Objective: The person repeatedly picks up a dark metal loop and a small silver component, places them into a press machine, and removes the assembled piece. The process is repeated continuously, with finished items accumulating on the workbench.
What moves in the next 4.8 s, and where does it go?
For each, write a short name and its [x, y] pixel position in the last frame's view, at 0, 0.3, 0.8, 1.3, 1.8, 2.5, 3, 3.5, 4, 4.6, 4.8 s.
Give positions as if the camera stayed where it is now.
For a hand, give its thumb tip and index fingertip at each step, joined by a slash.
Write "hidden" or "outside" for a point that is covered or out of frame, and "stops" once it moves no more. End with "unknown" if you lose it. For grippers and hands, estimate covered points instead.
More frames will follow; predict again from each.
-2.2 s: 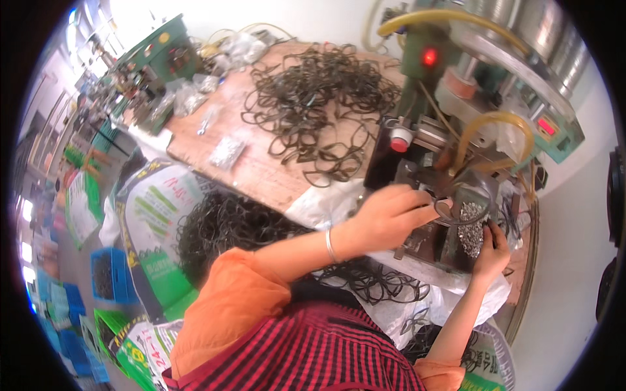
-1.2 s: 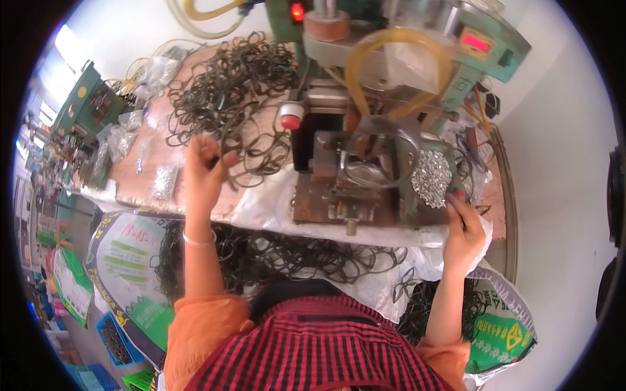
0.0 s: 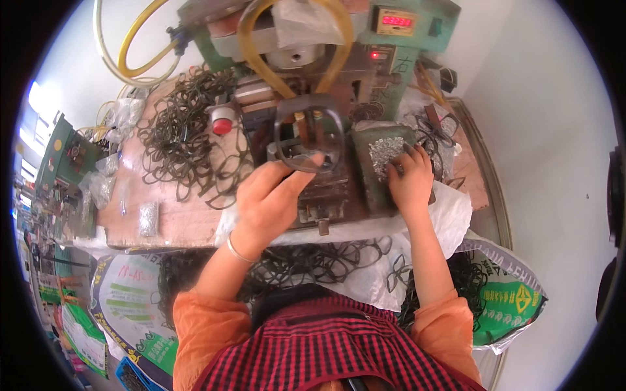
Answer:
dark metal loop: [309, 134] [314, 146] [353, 141] [353, 141] [321, 147] hidden hidden hidden hidden hidden hidden
dark metal loop: hidden hidden hidden hidden [178, 159] [143, 171] [174, 111] [177, 83] [306, 133] [318, 152] [318, 152]
small black block: hidden hidden hidden hidden hidden [209, 217] [221, 182] [235, 150] [234, 185] [236, 222] [160, 217]
left hand: [294, 175]/[313, 159] [297, 177]/[314, 167] [208, 204]/[205, 198] [230, 215]/[222, 214] [182, 190]/[182, 179] [179, 214]/[168, 191] [220, 165]/[218, 147] [209, 137]/[211, 121] [297, 173]/[307, 167] [227, 223]/[229, 215] [157, 214]/[155, 201]
right hand: [393, 166]/[399, 160] [400, 154]/[403, 152] [400, 158]/[401, 150] [425, 188]/[425, 178] [332, 155]/[346, 128] [392, 168]/[394, 160] [399, 162]/[403, 159] [319, 153]/[334, 129] [391, 155]/[394, 148] [393, 163]/[396, 159] [417, 160]/[416, 159]

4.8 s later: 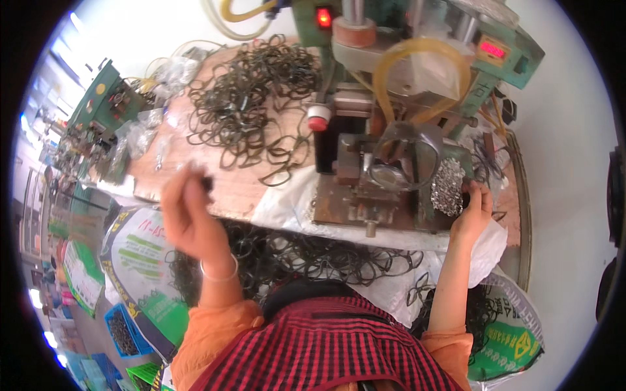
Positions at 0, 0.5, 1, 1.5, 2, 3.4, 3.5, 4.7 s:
dark metal loop: [284, 170] [290, 172] [330, 138] [151, 168] [257, 81] [403, 151] [403, 151] [383, 152]
small black block: [206, 183] [272, 181] [350, 192] [334, 175] [315, 155] hidden hidden [181, 251]
left hand: [204, 179]/[204, 166] [281, 177]/[277, 174] [330, 187]/[338, 186] [221, 216]/[226, 223] [298, 137]/[299, 132] [265, 147]/[269, 133] [268, 148]/[271, 136] [180, 231]/[156, 226]
right hand: [468, 182]/[466, 181] [461, 194]/[464, 187] [459, 176]/[459, 168] [390, 158]/[408, 135] [389, 166]/[406, 139] [443, 170]/[448, 164] [445, 173]/[451, 166] [414, 155]/[418, 137]

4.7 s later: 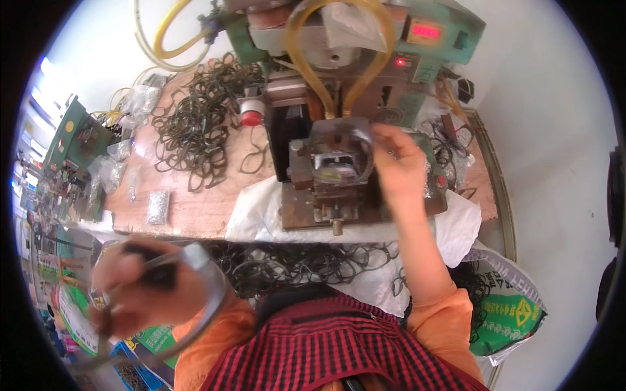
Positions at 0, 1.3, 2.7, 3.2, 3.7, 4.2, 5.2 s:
dark metal loop: [156, 308] [194, 124] [277, 138] [330, 150] [351, 154] [351, 154] hidden
dark metal loop: hidden hidden hidden hidden hidden [214, 164] [260, 211]
small black block: [156, 271] [254, 167] hidden hidden hidden hidden [245, 227]
left hand: [154, 253]/[132, 250] [227, 154]/[220, 133] [286, 173]/[294, 171] [325, 175]/[334, 168] [227, 138]/[232, 127] [226, 180]/[224, 172] [233, 214]/[236, 211]
right hand: [368, 150]/[371, 132] [366, 156]/[368, 147] [371, 174]/[376, 136] [415, 165]/[421, 163] [415, 167]/[419, 163] [442, 205]/[443, 197] [359, 168]/[363, 139]

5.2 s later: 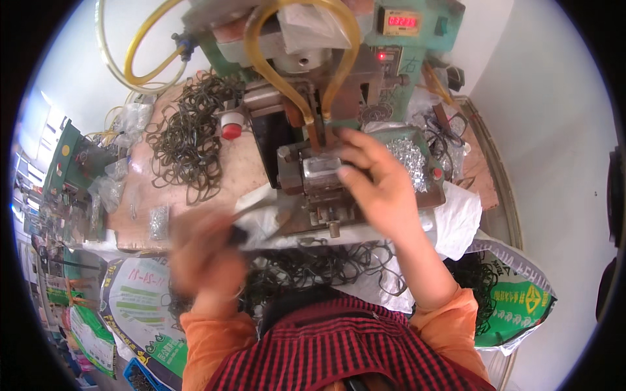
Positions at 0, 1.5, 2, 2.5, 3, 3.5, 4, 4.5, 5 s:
dark metal loop: [256, 217] [348, 163] [338, 151] hidden hidden hidden hidden hidden hidden
dark metal loop: hidden [239, 172] [263, 182] [239, 224] [325, 143] [344, 149] [344, 149] [331, 150] [319, 156]
dark metal loop: hidden hidden hidden hidden hidden hidden hidden [215, 142] [211, 176]
small black block: [237, 236] hidden hidden [221, 239] hidden hidden hidden [224, 186] [243, 219]
left hand: [225, 223]/[226, 220] [234, 165]/[238, 160] [272, 207]/[277, 208] [197, 237]/[199, 241] [315, 178]/[328, 167] [260, 218]/[260, 207] [195, 153]/[195, 155] [214, 171]/[211, 156] [221, 210]/[214, 195]
right hand: [351, 168]/[353, 137] [441, 202]/[443, 194] [348, 157]/[357, 137] [353, 163]/[355, 135] [407, 155]/[413, 153] [420, 165]/[424, 159] [408, 163]/[408, 157] [348, 155]/[359, 132] [342, 164]/[343, 134]

